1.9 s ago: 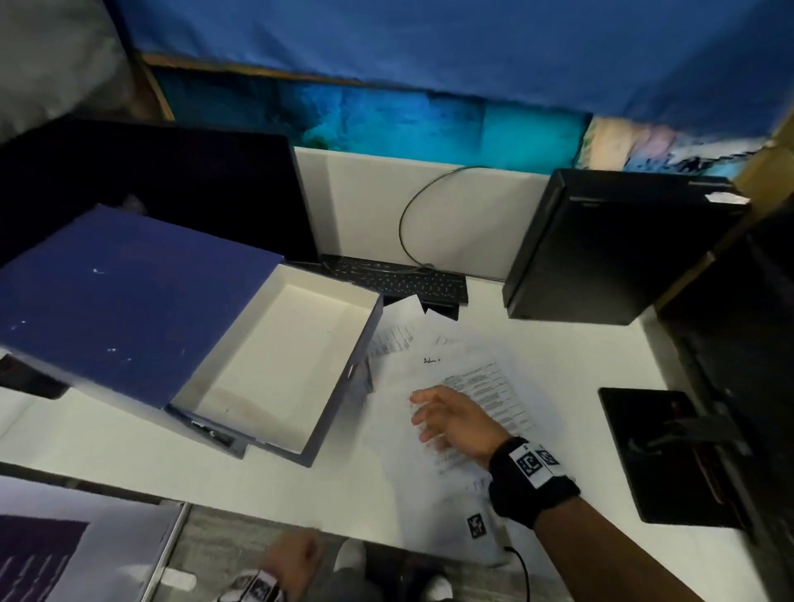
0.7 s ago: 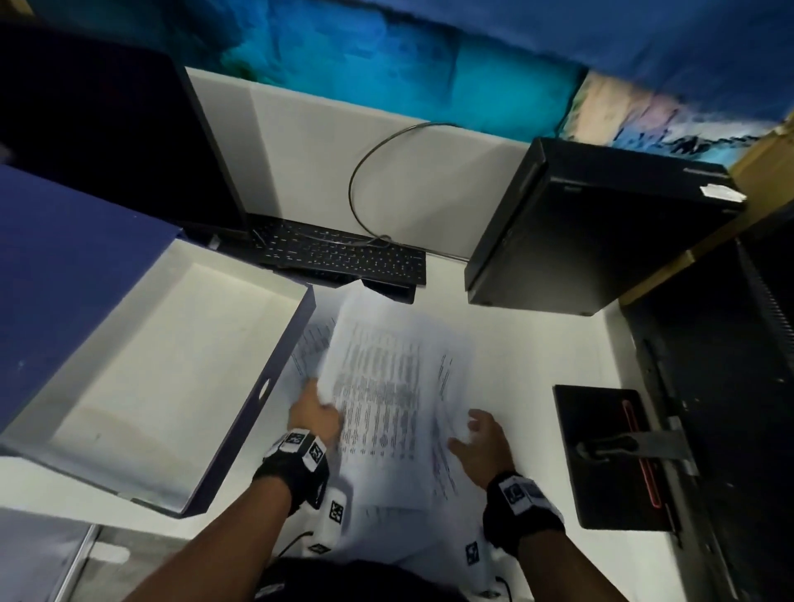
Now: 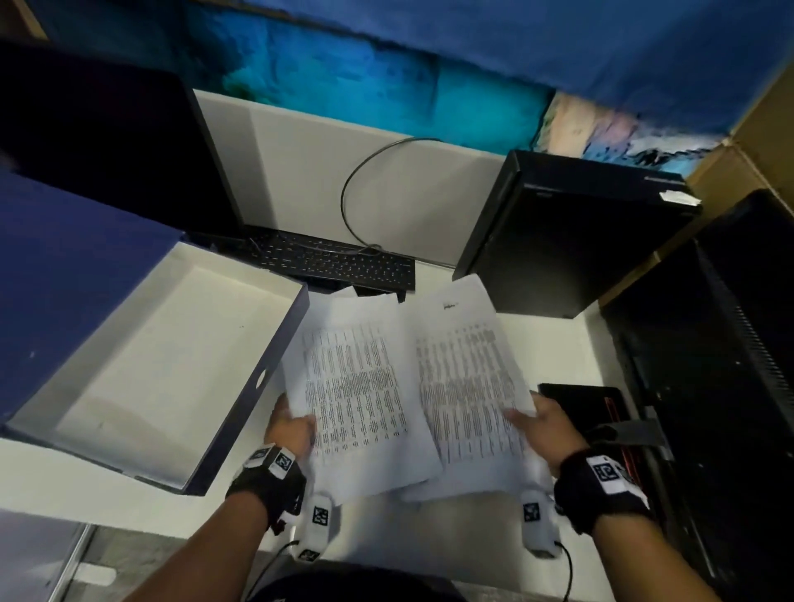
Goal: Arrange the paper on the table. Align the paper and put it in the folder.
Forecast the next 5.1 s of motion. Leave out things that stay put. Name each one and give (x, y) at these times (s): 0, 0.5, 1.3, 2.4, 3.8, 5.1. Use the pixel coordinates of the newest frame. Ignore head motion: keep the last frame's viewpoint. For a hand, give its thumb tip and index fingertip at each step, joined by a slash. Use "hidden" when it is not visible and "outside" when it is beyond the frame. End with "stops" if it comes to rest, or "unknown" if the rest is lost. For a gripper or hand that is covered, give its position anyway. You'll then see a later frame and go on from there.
stack of printed white papers: (407, 391) (436, 399) (435, 410) (433, 412) (423, 365) (453, 335)
left hand: (306, 424)/(308, 400) (378, 410)/(377, 374) (354, 411)/(330, 390) (354, 392)/(354, 379) (370, 369)/(358, 346) (399, 341)/(403, 314)
right hand: (503, 406)/(498, 395) (483, 407)/(482, 394) (488, 449)/(493, 430) (479, 453)/(491, 433) (490, 397)/(488, 409) (504, 378)/(507, 343)

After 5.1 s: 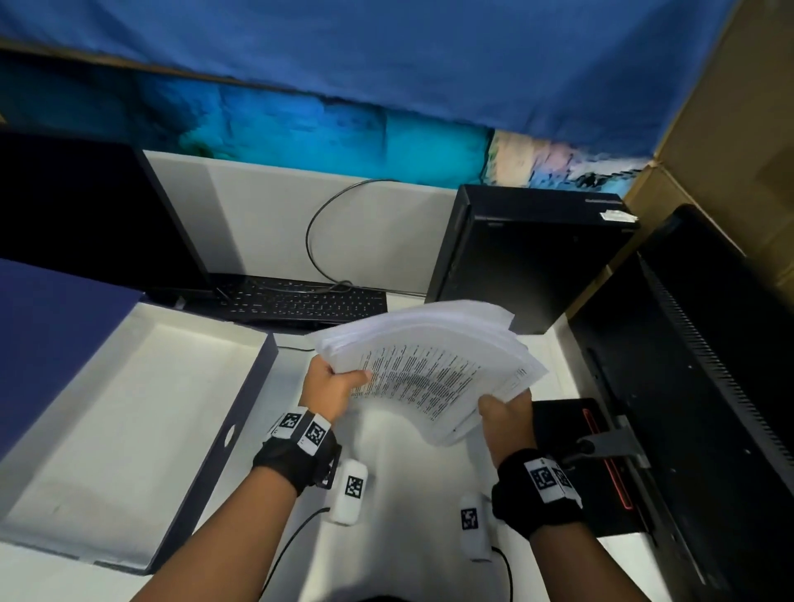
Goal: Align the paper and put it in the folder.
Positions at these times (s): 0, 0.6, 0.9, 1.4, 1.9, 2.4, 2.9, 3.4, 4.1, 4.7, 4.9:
stack of printed white papers: (424, 366) (425, 369) (440, 342) (437, 360) (430, 366) (429, 369) (457, 364) (428, 383) (425, 398) (424, 395) (425, 384)
left hand: (372, 378)/(374, 350) (377, 367)/(371, 336) (388, 341)/(382, 312) (390, 351)/(374, 314) (362, 296)/(374, 301) (381, 342)/(375, 322) (369, 341)/(312, 307) (357, 385)/(354, 373) (338, 350)/(341, 355) (348, 369)/(353, 362) (401, 350)/(417, 339)
right hand: (479, 404)/(480, 367) (468, 399)/(489, 359) (486, 370)/(505, 340) (485, 381)/(515, 343) (515, 314)/(505, 328) (485, 349)/(512, 312) (543, 345)/(541, 325) (503, 424)/(514, 406) (519, 389)/(521, 390) (497, 373)/(509, 349) (439, 367)/(438, 342)

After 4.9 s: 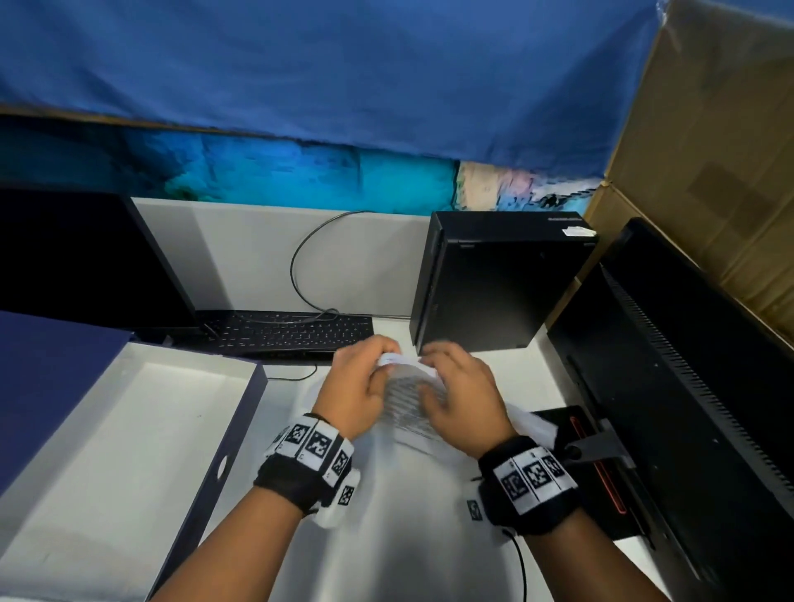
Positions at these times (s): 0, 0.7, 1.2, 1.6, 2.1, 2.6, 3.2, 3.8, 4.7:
stack of printed white papers: (411, 400) (420, 382) (418, 384) (419, 392) (418, 391) (424, 378) (408, 400) (441, 377) (416, 403)
left hand: (385, 369)/(399, 357) (377, 360)/(364, 338) (367, 347)/(353, 330) (361, 323)/(363, 325) (365, 384)/(359, 353) (370, 393)/(366, 365) (371, 409)/(375, 389) (344, 383)/(314, 362) (341, 400)/(333, 388)
right hand: (423, 383)/(420, 359) (465, 378)/(477, 355) (471, 368)/(484, 349) (490, 342)/(488, 342) (466, 395)/(477, 367) (468, 390)/(482, 374) (446, 371)/(429, 315) (521, 337)/(512, 317) (482, 430)/(496, 414)

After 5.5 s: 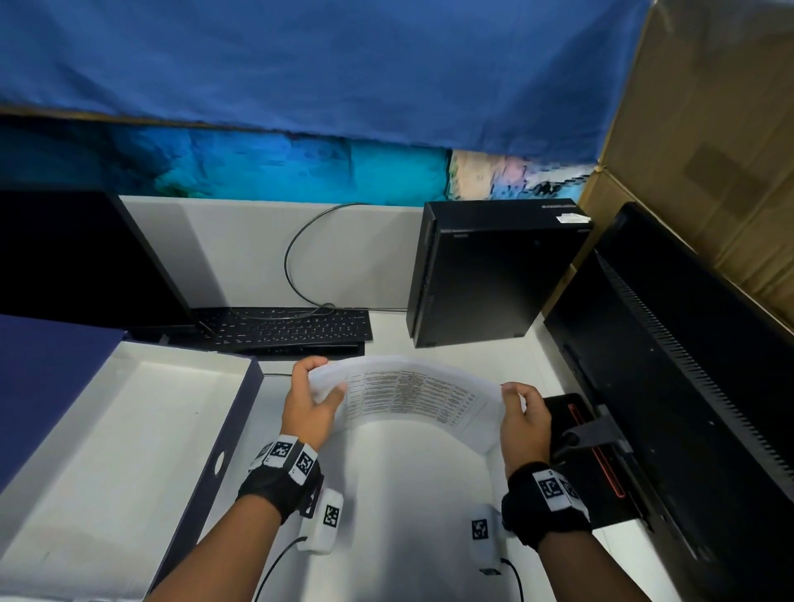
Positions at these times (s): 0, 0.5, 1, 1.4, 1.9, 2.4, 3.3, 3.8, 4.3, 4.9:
stack of printed white papers: (412, 393) (408, 389) (410, 357) (412, 371) (402, 383) (450, 365) (411, 383) (405, 372) stops
left hand: (339, 383)/(330, 365) (386, 335)/(384, 308) (354, 338)/(341, 325) (356, 360)/(350, 345) (363, 363)/(354, 339) (363, 368)/(357, 341) (361, 357)/(355, 336) (353, 360)/(344, 346) (361, 378)/(349, 356) (339, 310)/(347, 315)
right hand: (508, 389)/(500, 388) (438, 349)/(433, 349) (459, 356)/(471, 330) (460, 369)/(472, 350) (445, 344)/(465, 289) (348, 376)/(352, 310) (468, 357)/(468, 350) (459, 357)/(463, 347) (452, 371)/(468, 353) (479, 327)/(475, 335)

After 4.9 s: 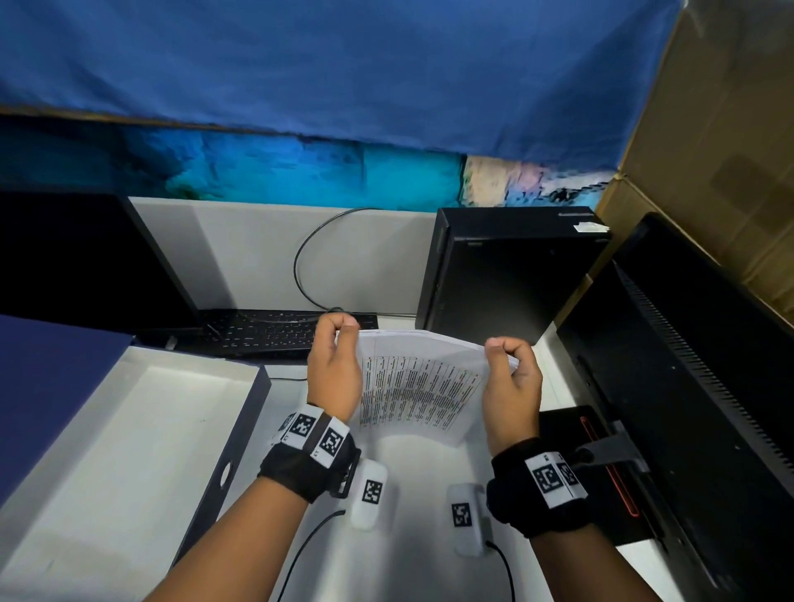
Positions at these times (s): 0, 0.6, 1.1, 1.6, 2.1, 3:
stack of printed white papers: (419, 385) (424, 366) (421, 391) (422, 385) (421, 379) (421, 388)
left hand: (349, 320)/(358, 325) (366, 356)/(358, 340) (362, 338)/(355, 334) (371, 362)/(355, 337) (368, 374)/(359, 358) (364, 375)/(367, 347)
right hand: (494, 340)/(489, 348) (476, 368)/(489, 356) (491, 357)/(501, 350) (481, 380)/(500, 354) (469, 389)/(482, 371) (476, 380)/(485, 364)

